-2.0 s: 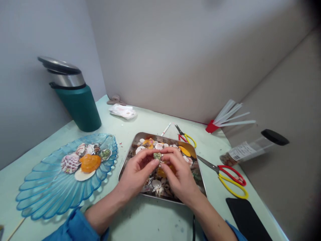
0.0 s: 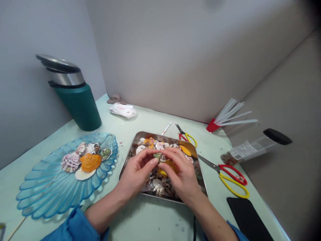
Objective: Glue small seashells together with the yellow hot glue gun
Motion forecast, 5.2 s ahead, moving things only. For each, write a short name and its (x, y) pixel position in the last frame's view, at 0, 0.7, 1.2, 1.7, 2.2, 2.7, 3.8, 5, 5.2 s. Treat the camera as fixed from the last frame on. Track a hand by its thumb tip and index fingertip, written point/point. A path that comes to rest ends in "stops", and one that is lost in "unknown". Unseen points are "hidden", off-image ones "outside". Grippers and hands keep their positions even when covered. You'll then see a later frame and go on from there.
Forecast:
small green speckled seashell: (159, 156) (159, 156) (161, 155) (160, 157) (159, 158) (160, 157) (162, 158) (102, 147) (103, 147)
left hand: (159, 159)/(161, 153) (159, 158)/(161, 152) (157, 155)/(160, 148) (160, 158)/(160, 152) (159, 159)/(161, 152) (157, 158)/(155, 159) (164, 165)/(162, 154) unknown
right hand: (163, 162)/(159, 153) (161, 161)/(159, 153) (165, 160)/(163, 152) (163, 162)/(161, 156) (162, 164)/(159, 156) (164, 163)/(162, 156) (163, 163)/(165, 156) (99, 145)/(104, 146) (112, 138)/(113, 139)

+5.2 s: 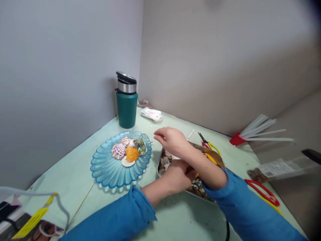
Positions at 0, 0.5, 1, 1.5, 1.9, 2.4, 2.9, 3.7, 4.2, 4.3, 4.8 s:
yellow hot glue gun: (199, 174) (199, 169) (204, 164) (209, 165) (212, 171) (212, 171) (212, 171) (234, 161) (262, 169) (256, 170) (210, 172)
round white seashell: hidden hidden hidden hidden hidden hidden hidden hidden hidden (192, 163) (187, 156)
left hand: (196, 159)/(196, 155) (180, 147)/(181, 148) (179, 161)/(181, 161) (184, 154)/(181, 153) (199, 138)/(196, 136) (225, 120)/(226, 121) (210, 129)/(209, 129) (202, 181)/(200, 185) (199, 176)/(201, 174) (195, 166)/(196, 164) (186, 154)/(186, 150)
right hand: (155, 136)/(154, 137) (207, 167)/(206, 166) (212, 173)/(208, 165) (214, 174)/(211, 165) (194, 188)/(191, 181) (166, 202)/(160, 176) (169, 194)/(160, 174) (240, 170)/(229, 176) (254, 173)/(233, 168) (238, 173)/(226, 167) (212, 180)/(212, 171)

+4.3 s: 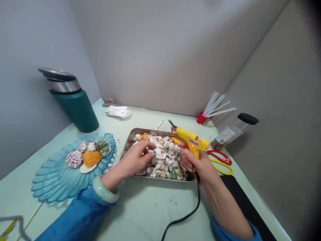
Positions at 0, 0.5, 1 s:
yellow hot glue gun: (193, 142) (164, 155) (182, 164)
round white seashell: (151, 151) (140, 146) (139, 144)
left hand: (152, 153)/(155, 151) (139, 145)/(139, 141) (139, 146)/(142, 137)
right hand: (184, 149)/(179, 146) (171, 161)/(172, 153) (147, 152)/(150, 150)

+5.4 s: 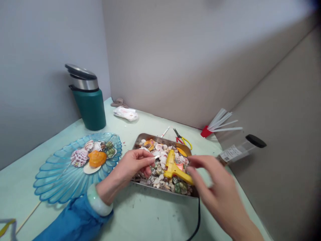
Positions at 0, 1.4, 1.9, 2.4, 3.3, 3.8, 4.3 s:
yellow hot glue gun: (174, 168) (189, 161) (182, 178) (177, 181) (176, 182) (176, 182) (177, 179)
small silver metal clip: (156, 157) (167, 165) (157, 155) stops
left hand: (157, 159)/(154, 160) (169, 166)/(164, 167) (157, 153)/(154, 156) (155, 152)/(154, 156) (155, 154)/(153, 155) stops

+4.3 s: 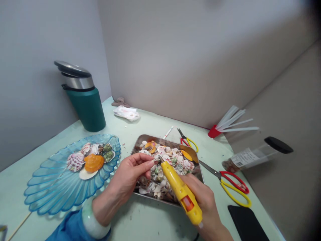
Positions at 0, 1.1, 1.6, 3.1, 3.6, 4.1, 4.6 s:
yellow hot glue gun: (181, 191) (179, 196) (184, 188) (187, 183) stops
right hand: (178, 192)/(173, 183) (177, 194)/(172, 184) (175, 190)/(174, 191) (176, 192)/(177, 193) (176, 192)/(176, 191) stops

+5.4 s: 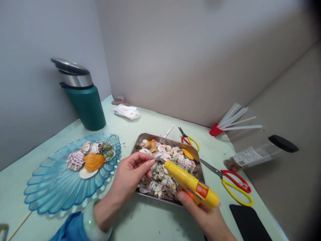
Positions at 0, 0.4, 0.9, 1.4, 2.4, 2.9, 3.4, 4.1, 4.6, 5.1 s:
yellow hot glue gun: (190, 183) (190, 184) (192, 185) (188, 186) (185, 193) (188, 192) (189, 195) (185, 195) (189, 194) (189, 193)
right hand: (177, 191)/(178, 192) (178, 191)/(178, 193) (178, 191)/(177, 195) (178, 192)/(178, 197) (175, 195)/(175, 190) stops

